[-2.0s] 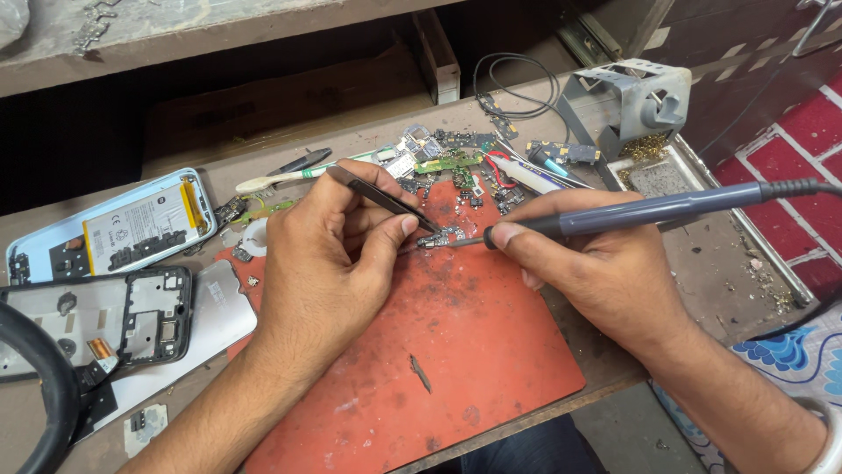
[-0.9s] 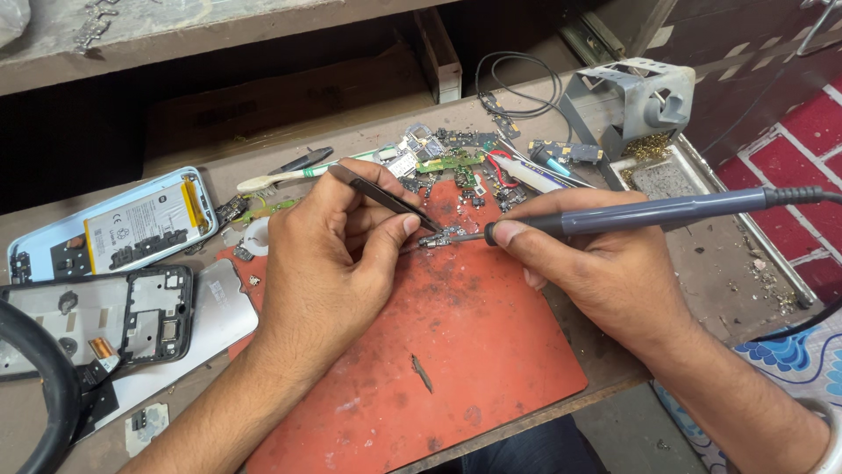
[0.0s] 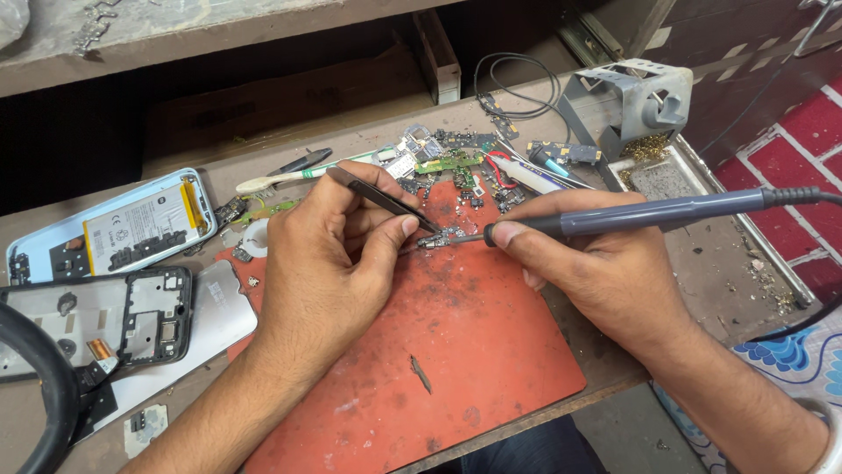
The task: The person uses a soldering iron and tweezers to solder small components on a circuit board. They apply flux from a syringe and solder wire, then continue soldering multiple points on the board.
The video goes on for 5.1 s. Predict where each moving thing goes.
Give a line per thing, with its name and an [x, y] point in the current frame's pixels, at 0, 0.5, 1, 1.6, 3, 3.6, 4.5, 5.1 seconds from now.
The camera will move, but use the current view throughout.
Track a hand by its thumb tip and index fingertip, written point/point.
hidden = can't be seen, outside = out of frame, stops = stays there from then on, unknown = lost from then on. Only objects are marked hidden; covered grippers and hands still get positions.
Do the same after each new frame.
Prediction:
blue-grey soldering iron: [630, 216] [635, 212] [631, 214] [633, 213] [649, 207] [643, 209] stops

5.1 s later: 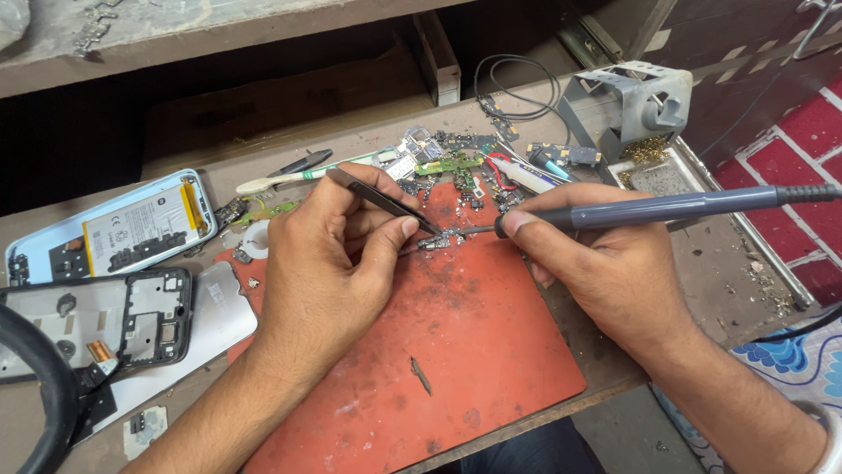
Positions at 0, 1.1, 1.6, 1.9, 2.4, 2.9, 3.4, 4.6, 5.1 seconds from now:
blue-grey soldering iron: [642, 211] [654, 211] [662, 214] [662, 214] [675, 220] [694, 223] [689, 223] [680, 224] [677, 225]
black tweezers: [380, 200] [384, 201] [422, 217] [422, 214] [409, 196] [442, 201] [456, 228] [426, 253] [429, 252]
left hand: [401, 220]/[396, 201] [403, 216]/[397, 193] [434, 234]/[431, 218] [433, 232]/[429, 219] [423, 216]/[418, 195] [424, 225]/[427, 200] [455, 241]/[421, 223] [396, 256]/[407, 225] [423, 252]/[415, 234]
right hand: [515, 223]/[512, 222] [527, 212]/[522, 222] [532, 207]/[525, 209] [534, 207]/[527, 206] [547, 201]/[542, 195] [565, 189]/[557, 176] [557, 193]/[552, 182] [550, 198]/[544, 189] [547, 200]/[542, 191]

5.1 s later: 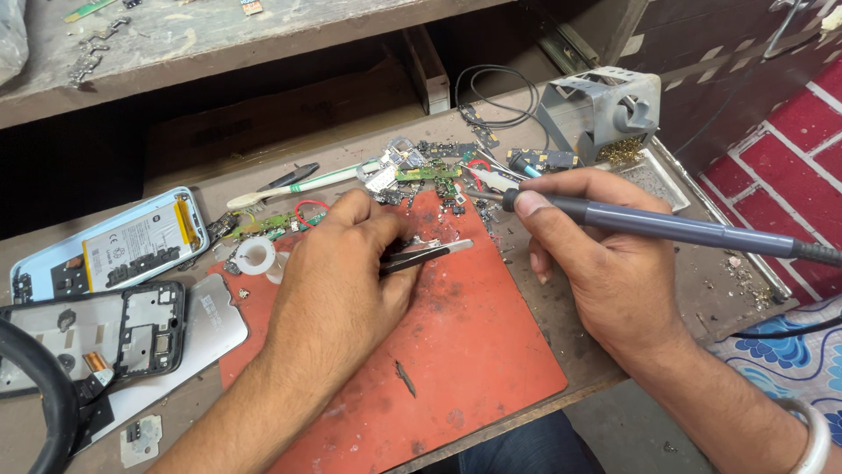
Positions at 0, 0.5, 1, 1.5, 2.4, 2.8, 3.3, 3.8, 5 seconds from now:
blue-grey soldering iron: [653, 224] [652, 224] [674, 219] [703, 224] [789, 266] [765, 250] [681, 224] [663, 229] [637, 239]
black tweezers: [412, 258] [408, 256] [442, 242] [517, 255] [501, 229] stops
flux syringe: [501, 183] [501, 183] [501, 183] [501, 183] [585, 186] [454, 41] [354, 153] [359, 167] [386, 152]
left hand: [411, 258]/[403, 241] [406, 252]/[409, 228] [439, 257]/[439, 236] [493, 244]/[518, 250] [526, 164]/[542, 156] [436, 87]/[420, 41] [372, 184]/[273, 28] [383, 203]/[294, 62] [395, 184]/[324, 53]
right hand: [527, 204]/[523, 195] [528, 204]/[523, 197] [590, 177]/[578, 164] [632, 164]/[620, 157] [774, 206]/[753, 150] [746, 183]/[714, 141] [561, 203]/[541, 182] [539, 210]/[523, 189] [515, 222]/[497, 204]

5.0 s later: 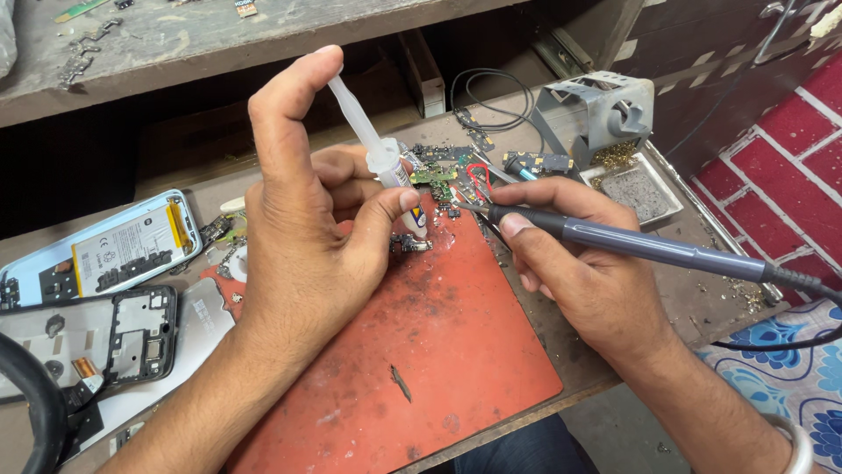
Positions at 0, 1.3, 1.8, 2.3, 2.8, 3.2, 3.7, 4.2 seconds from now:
left hand: [391, 187]/[320, 56] [382, 184]/[315, 53] [385, 183]/[316, 54] [377, 182]/[303, 51] [382, 182]/[312, 48] [391, 190]/[329, 61] stops

